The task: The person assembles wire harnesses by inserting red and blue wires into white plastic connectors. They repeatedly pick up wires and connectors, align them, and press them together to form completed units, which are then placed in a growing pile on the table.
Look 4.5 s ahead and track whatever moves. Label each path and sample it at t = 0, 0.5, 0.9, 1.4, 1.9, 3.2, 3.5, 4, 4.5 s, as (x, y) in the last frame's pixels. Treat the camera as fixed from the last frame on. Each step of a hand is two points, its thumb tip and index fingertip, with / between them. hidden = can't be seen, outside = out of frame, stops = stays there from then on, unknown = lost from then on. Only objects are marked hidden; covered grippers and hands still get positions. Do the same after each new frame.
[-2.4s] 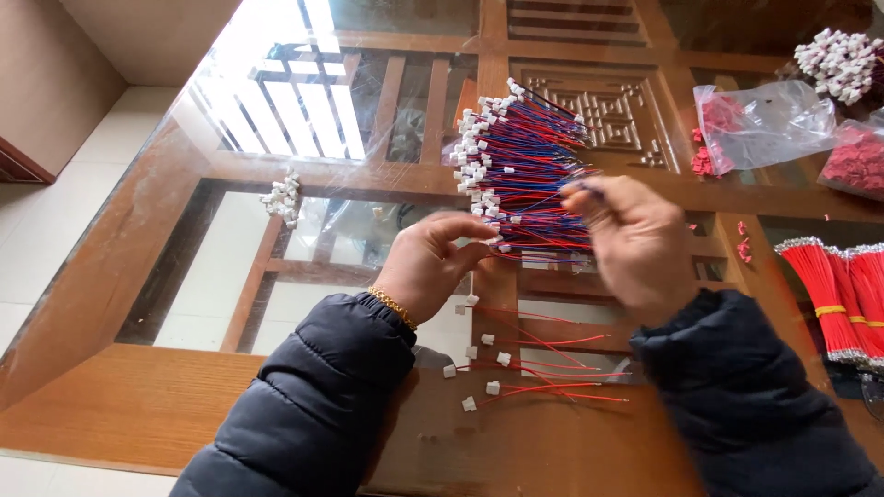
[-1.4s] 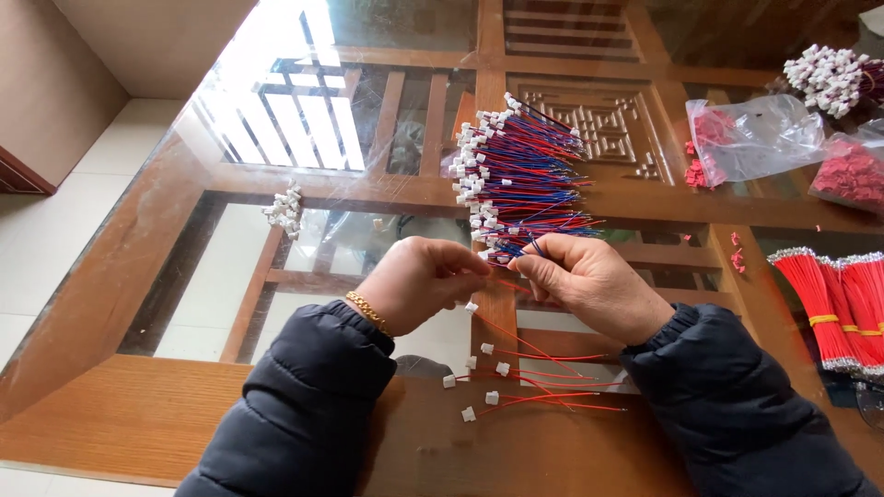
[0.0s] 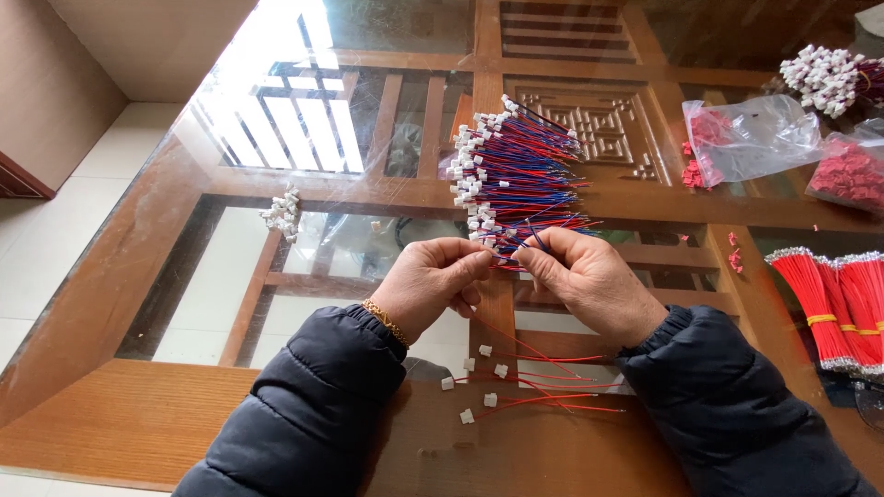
bunch of blue wires: (533, 246) (540, 254) (539, 255) (538, 258) (534, 265) (523, 255) (527, 259) (517, 267) (537, 260)
red wire with white connector: (525, 345) (525, 345) (525, 345) (525, 345) (525, 345) (524, 319) (502, 274) stops
left hand: (489, 256)/(495, 254) (486, 255)/(487, 251) (485, 261)/(492, 250) (488, 268)/(492, 249) (493, 272)/(493, 252) (477, 302)/(471, 297) (482, 288)/(483, 270) (489, 275)/(490, 267) (485, 267)/(490, 258)
right hand: (502, 252)/(500, 269) (503, 264)/(504, 272) (515, 265)/(514, 272) (512, 271)/(510, 275) (511, 273)/(511, 276) (517, 262)/(514, 278) (521, 263)/(514, 278) (510, 276)/(504, 290) (514, 273)/(512, 276)

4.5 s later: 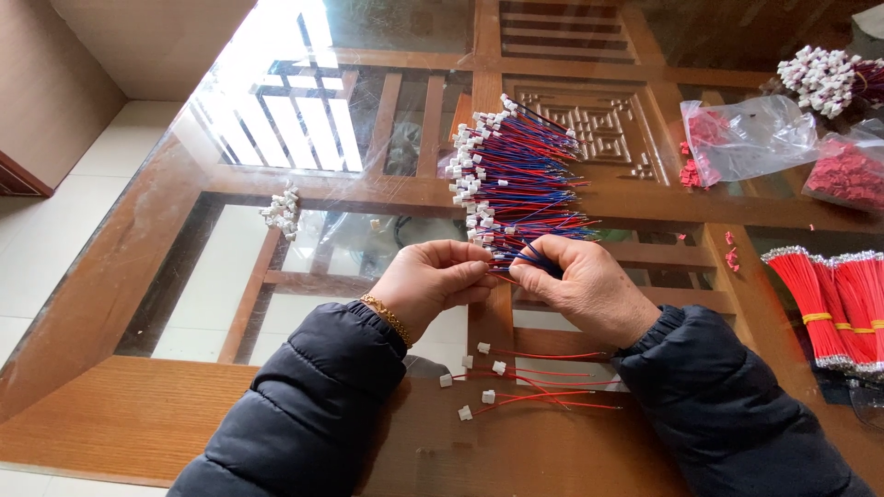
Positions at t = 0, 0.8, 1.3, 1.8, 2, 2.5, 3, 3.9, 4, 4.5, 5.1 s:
bunch of blue wires: (536, 260) (533, 257) (525, 266) (519, 267) (518, 267) (566, 209) (533, 253) (542, 249) (541, 242) (540, 251) (534, 261)
red wire with white connector: (504, 276) (508, 277) (504, 275) (505, 279) (527, 308) (522, 267) hidden hidden hidden hidden hidden
red wire with white connector: (543, 356) (543, 356) (543, 356) (543, 356) (543, 356) (543, 356) (544, 289) (532, 248) (516, 266) (548, 306) (506, 281)
left hand: (484, 266)/(489, 257) (486, 269)/(492, 258) (483, 265)/(489, 251) (486, 264)/(487, 250) (492, 269)/(491, 252) (498, 343)/(498, 308) (490, 287)/(497, 278) (490, 283)/(494, 274) (488, 274)/(494, 269) (494, 279)/(498, 263) (490, 266)/(493, 263)
right hand: (513, 272)/(511, 275) (523, 267)/(525, 262) (514, 270)/(516, 270) (513, 269)/(512, 271) (509, 272)/(508, 270) (553, 218)/(543, 218) (510, 260)/(508, 272) (518, 261)/(511, 263) (534, 248)/(531, 250) (523, 256)/(521, 258) (501, 268)/(502, 274)

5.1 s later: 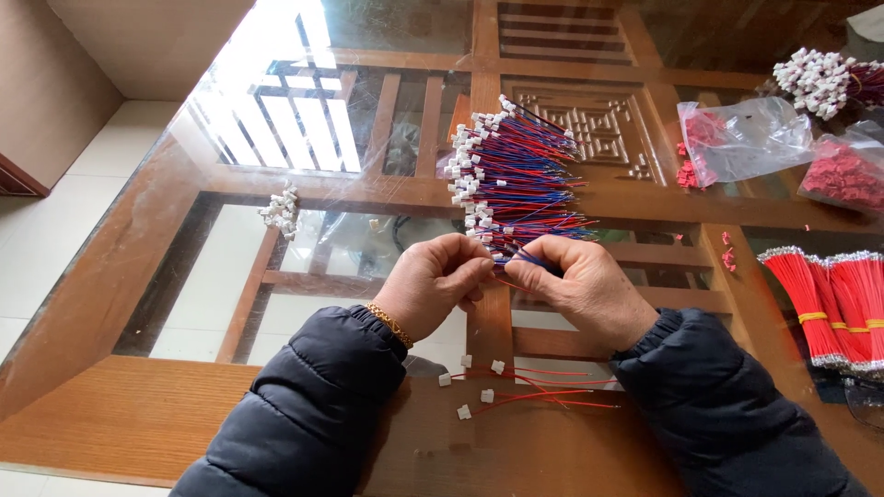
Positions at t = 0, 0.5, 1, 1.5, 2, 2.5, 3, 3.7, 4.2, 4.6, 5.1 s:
bunch of blue wires: (533, 260) (539, 253) (537, 251) (536, 253) (539, 250) (537, 251) (539, 249) (538, 254) (525, 258) (619, 186) (538, 236)
red wire with white connector: (506, 280) (504, 266) (505, 265) (503, 264) (502, 264) (504, 264) (505, 264) (506, 264) (502, 257) (524, 273) (524, 273)
left hand: (489, 265)/(492, 262) (482, 246)/(491, 245) (483, 249)/(491, 245) (485, 252)/(493, 251) (478, 249)/(489, 247) (483, 252)/(492, 252) (479, 249)/(491, 250) (481, 251)/(493, 252) (488, 254)/(494, 249) (511, 301)/(520, 274) (511, 359)/(513, 340)
right hand: (500, 267)/(501, 273) (512, 262)/(515, 264) (507, 267)/(510, 268) (513, 260)/(512, 262) (513, 263)/(513, 262) (513, 263)/(511, 264) (505, 262)/(504, 265) (514, 267)/(513, 268) (508, 260)/(501, 262) (600, 189)/(584, 189) (532, 240)/(529, 249)

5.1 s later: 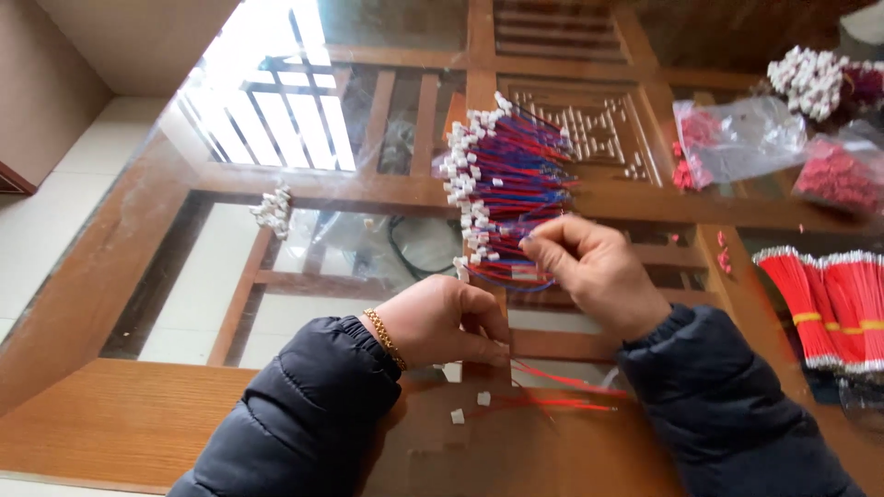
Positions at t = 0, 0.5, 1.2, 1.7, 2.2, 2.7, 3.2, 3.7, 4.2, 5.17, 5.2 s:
bunch of blue wires: (533, 237) (517, 259) (532, 255) (542, 252) (537, 257) (529, 264) (531, 261) (530, 261) (522, 267) (567, 224) (566, 221)
red wire with white connector: (550, 377) (511, 286) (520, 298) (515, 283) (512, 287) (508, 287) (509, 288) (510, 286) (502, 282) (521, 290) (521, 290)
left hand: (507, 362)/(508, 342) (485, 264)/(488, 255) (481, 268)/(493, 256) (477, 264)/(485, 252) (477, 260)/(478, 242) (478, 259)/(480, 244) (478, 259)/(480, 244) (478, 259)/(480, 246) (485, 261)/(483, 249) (481, 362)/(476, 347) (478, 360)/(474, 347)
right hand: (527, 241)/(524, 250) (509, 263)/(508, 266) (510, 266)/(508, 268) (522, 257)/(518, 258) (521, 263)/(518, 263) (514, 273)/(509, 269) (508, 266)/(510, 270) (511, 268)/(509, 264) (508, 274)/(506, 270) (550, 224)/(540, 227) (548, 224)/(539, 229)

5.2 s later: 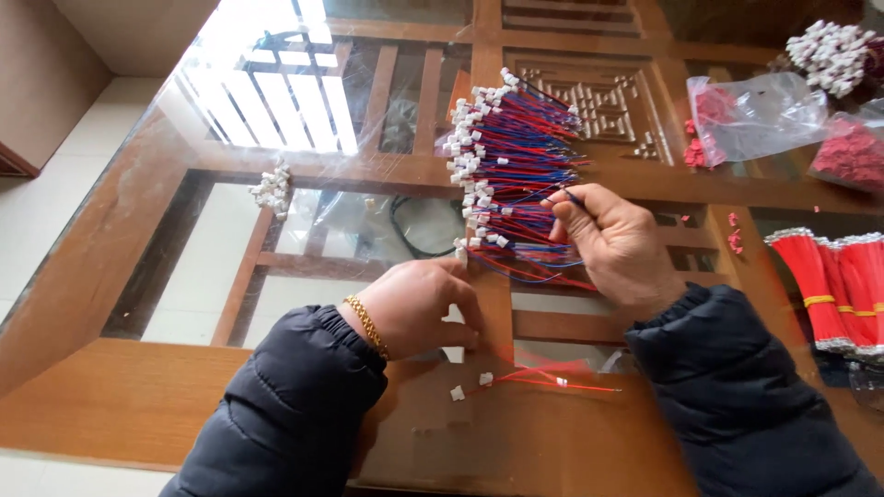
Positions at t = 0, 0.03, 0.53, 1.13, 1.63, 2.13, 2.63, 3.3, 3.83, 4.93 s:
bunch of blue wires: (575, 202) (574, 199) (581, 195) (552, 235) (543, 243) (552, 243) (549, 244) (538, 243) (595, 185) (554, 225)
red wire with white connector: (522, 364) (520, 363) (565, 320) (528, 262) (515, 258) (514, 258) (515, 258) (513, 255) (525, 259) hidden
red wire with white connector: (514, 374) (514, 374) (514, 374) (514, 374) (514, 374) (514, 374) (514, 374) (514, 374) (591, 361) (520, 252)
left hand: (484, 343)/(479, 328) (482, 342)/(477, 328) (503, 286)/(509, 271) (508, 262)/(509, 243) (496, 255)/(500, 242) (491, 251)/(497, 240) (493, 253)/(499, 240) (496, 251)/(501, 238) (524, 384)/(514, 363) (503, 246)/(501, 231)
right hand: (556, 202)/(546, 205) (555, 203)/(545, 208) (558, 195)/(545, 203) (535, 241)/(527, 238) (527, 248)/(521, 246) (530, 256)/(525, 254) (531, 256)/(526, 257) (528, 242)/(519, 247) (588, 193)/(591, 196) (531, 234)/(530, 239)

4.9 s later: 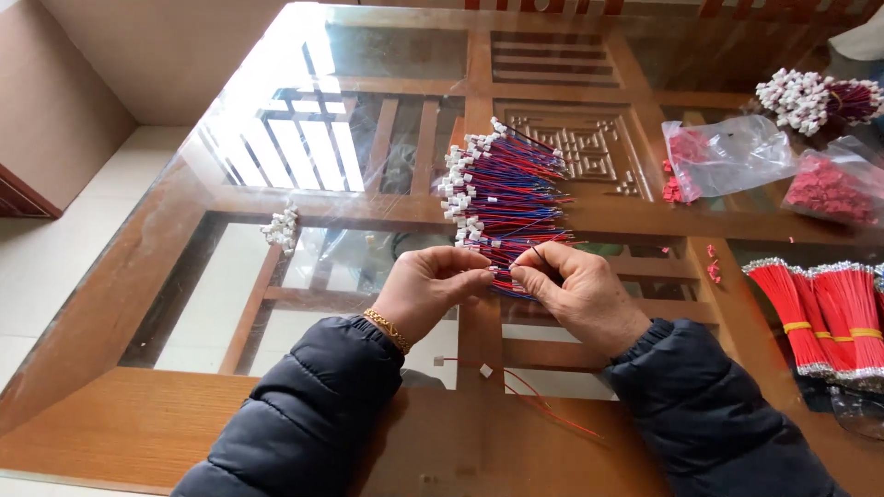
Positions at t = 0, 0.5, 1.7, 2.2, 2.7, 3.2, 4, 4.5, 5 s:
bunch of blue wires: (536, 257) (533, 261) (526, 266) (519, 272) (583, 222) (524, 259) (517, 269) (528, 264) (527, 266)
red wire with white connector: (503, 370) (503, 370) (503, 370) (503, 370) (503, 370) (494, 343) (500, 288) stops
left hand: (490, 277)/(488, 263) (480, 278)/(487, 264) (476, 278)/(482, 262) (482, 281)/(482, 267) (472, 276)/(471, 246) (454, 327)/(438, 327) (488, 280)/(492, 274) (480, 281)/(485, 257) (479, 281)/(483, 257)
right hand: (515, 266)/(515, 270) (507, 277)/(505, 277) (511, 284)/(506, 279) (505, 287)/(502, 282) (566, 224)/(546, 221) (516, 263)/(513, 273) (508, 279)/(502, 280) (513, 278)/(511, 278) (513, 284)/(511, 286)

